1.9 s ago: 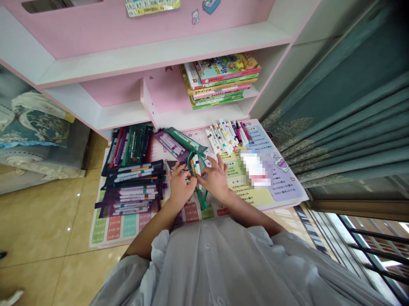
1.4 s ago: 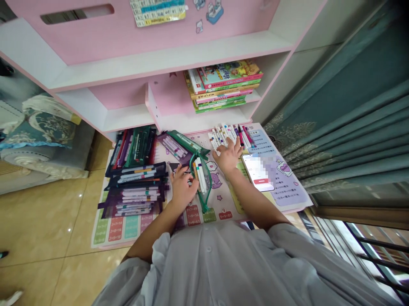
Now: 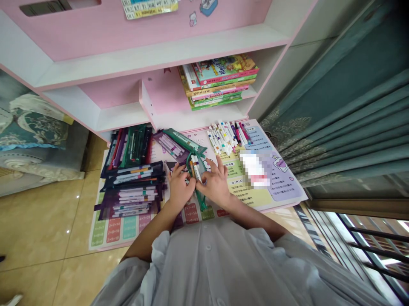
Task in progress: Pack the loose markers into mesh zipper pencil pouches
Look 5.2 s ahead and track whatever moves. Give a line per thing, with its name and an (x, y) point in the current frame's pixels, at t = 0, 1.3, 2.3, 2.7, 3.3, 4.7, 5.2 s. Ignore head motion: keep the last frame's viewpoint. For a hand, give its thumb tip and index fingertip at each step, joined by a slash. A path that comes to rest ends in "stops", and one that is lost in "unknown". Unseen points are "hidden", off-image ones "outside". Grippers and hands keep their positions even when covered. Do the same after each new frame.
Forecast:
green mesh zipper pouch: (199, 181) (197, 189) (192, 182) (191, 185) (193, 175) (202, 170) (202, 169)
left hand: (190, 179)/(192, 182) (189, 181)/(193, 184) (183, 175)/(187, 176) (188, 177)/(191, 179) (180, 182)/(180, 178) (174, 179)/(178, 180) (178, 178)/(179, 181)
right hand: (198, 180)/(203, 184) (199, 172)/(195, 175) (203, 185)/(205, 186) (199, 180)/(198, 182) (206, 171)/(205, 174) (178, 183)/(179, 179) (183, 176)/(185, 178)

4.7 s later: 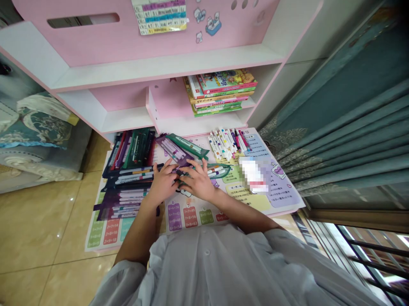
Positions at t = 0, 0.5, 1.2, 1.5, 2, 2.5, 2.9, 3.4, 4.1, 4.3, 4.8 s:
right hand: (180, 185)/(180, 181) (185, 178)/(186, 181) (189, 175)/(190, 179) (190, 175)/(191, 179) (193, 173)/(194, 178) (196, 172)/(197, 176) (198, 170)/(199, 176) (200, 170)/(201, 175) (205, 168)/(206, 174) (207, 167)/(207, 173) (209, 166)/(209, 171)

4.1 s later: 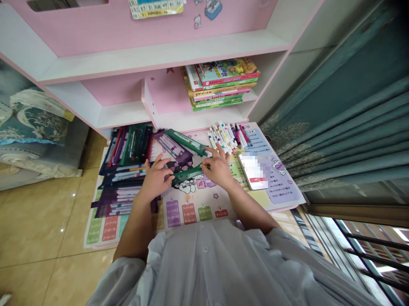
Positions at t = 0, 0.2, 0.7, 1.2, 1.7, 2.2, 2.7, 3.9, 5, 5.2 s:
green mesh zipper pouch: (196, 171) (196, 170) (196, 169) (195, 169) (195, 169) (195, 168) (195, 169) (196, 169) (167, 175) (142, 175)
left hand: (172, 175)/(173, 178) (171, 175)/(172, 178) (171, 175)/(171, 178) (170, 175)/(170, 178) (169, 175)/(170, 177) (169, 175)/(169, 178) (169, 175)/(170, 177) (170, 175)/(170, 177) (141, 170)/(138, 172) (117, 168)/(113, 172)
right hand: (203, 164)/(205, 171) (205, 164)/(206, 170) (207, 162)/(207, 168) (212, 160)/(212, 165) (215, 159)/(215, 163) (217, 158)/(216, 163) (218, 157)/(218, 161) (225, 154)/(224, 158) (196, 164)/(197, 163) (171, 161)/(172, 163)

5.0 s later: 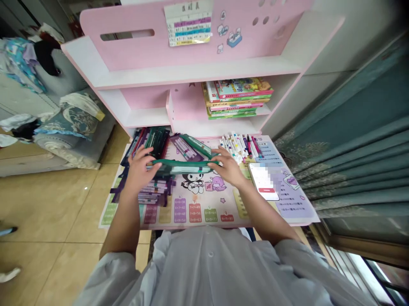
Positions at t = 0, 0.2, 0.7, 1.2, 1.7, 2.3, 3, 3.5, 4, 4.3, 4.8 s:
green mesh zipper pouch: (182, 167) (160, 166) (150, 165) stops
red mesh zipper pouch: (166, 147) (166, 147) (166, 147) (167, 147) (167, 144) (183, 138) (216, 161) (221, 172) (214, 183) stops
left hand: (159, 163)/(156, 164) (139, 159)/(135, 162) (132, 158)/(127, 164) (133, 159)/(129, 166) (133, 159)/(131, 164) (134, 159)/(132, 163) (184, 166)/(181, 163) (201, 181)/(196, 183) (196, 183)/(193, 180) (190, 180)/(184, 178) (191, 181)/(188, 182)
right hand: (208, 164)/(209, 164) (185, 160)/(185, 162) (164, 150)/(168, 151) (163, 147)/(167, 145) (166, 145)/(168, 146) (188, 142)/(191, 146) (220, 170)/(220, 172) (230, 182)/(240, 176) (210, 180)/(210, 182) (211, 177)/(210, 180) (187, 178)/(192, 176)

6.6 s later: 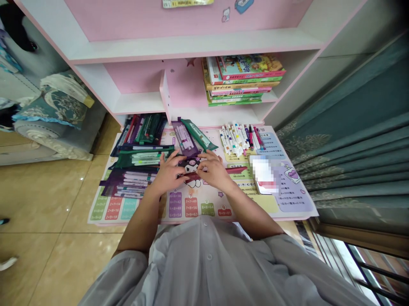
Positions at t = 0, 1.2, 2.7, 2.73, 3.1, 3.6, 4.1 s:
red mesh zipper pouch: (215, 173) (211, 171) (208, 169) (209, 169) (208, 167) stops
right hand: (199, 170)/(199, 176) (205, 167)/(206, 172) (212, 163)/(212, 167) (213, 163)/(213, 167) (216, 162)/(215, 166) (219, 160)/(219, 164) (222, 159)/(221, 163)

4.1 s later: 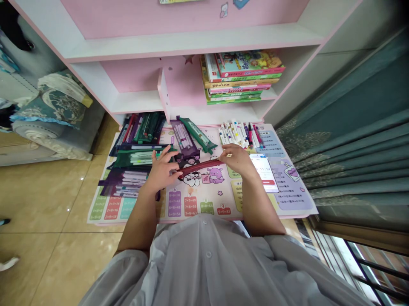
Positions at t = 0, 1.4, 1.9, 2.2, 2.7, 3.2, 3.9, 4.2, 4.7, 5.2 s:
red mesh zipper pouch: (206, 164) (206, 164) (206, 163) (207, 163) (208, 163) (207, 164) (212, 167) (209, 170) (199, 180) (203, 183)
left hand: (180, 171)/(176, 175) (180, 171)/(175, 175) (180, 171)/(175, 175) (180, 171)/(175, 175) (181, 172)/(176, 175) (182, 175)/(177, 178) (196, 185)/(190, 188) (204, 190)/(192, 187) (193, 173)/(190, 180) (193, 172)/(191, 178)
right hand: (221, 158)/(220, 161) (230, 156)/(229, 158) (233, 154)/(232, 156) (237, 153)/(235, 155) (238, 152)/(236, 154) (236, 151)/(237, 154) (214, 166)/(216, 174) (214, 172)/(213, 177) (205, 176)/(206, 183) (206, 170)/(209, 173)

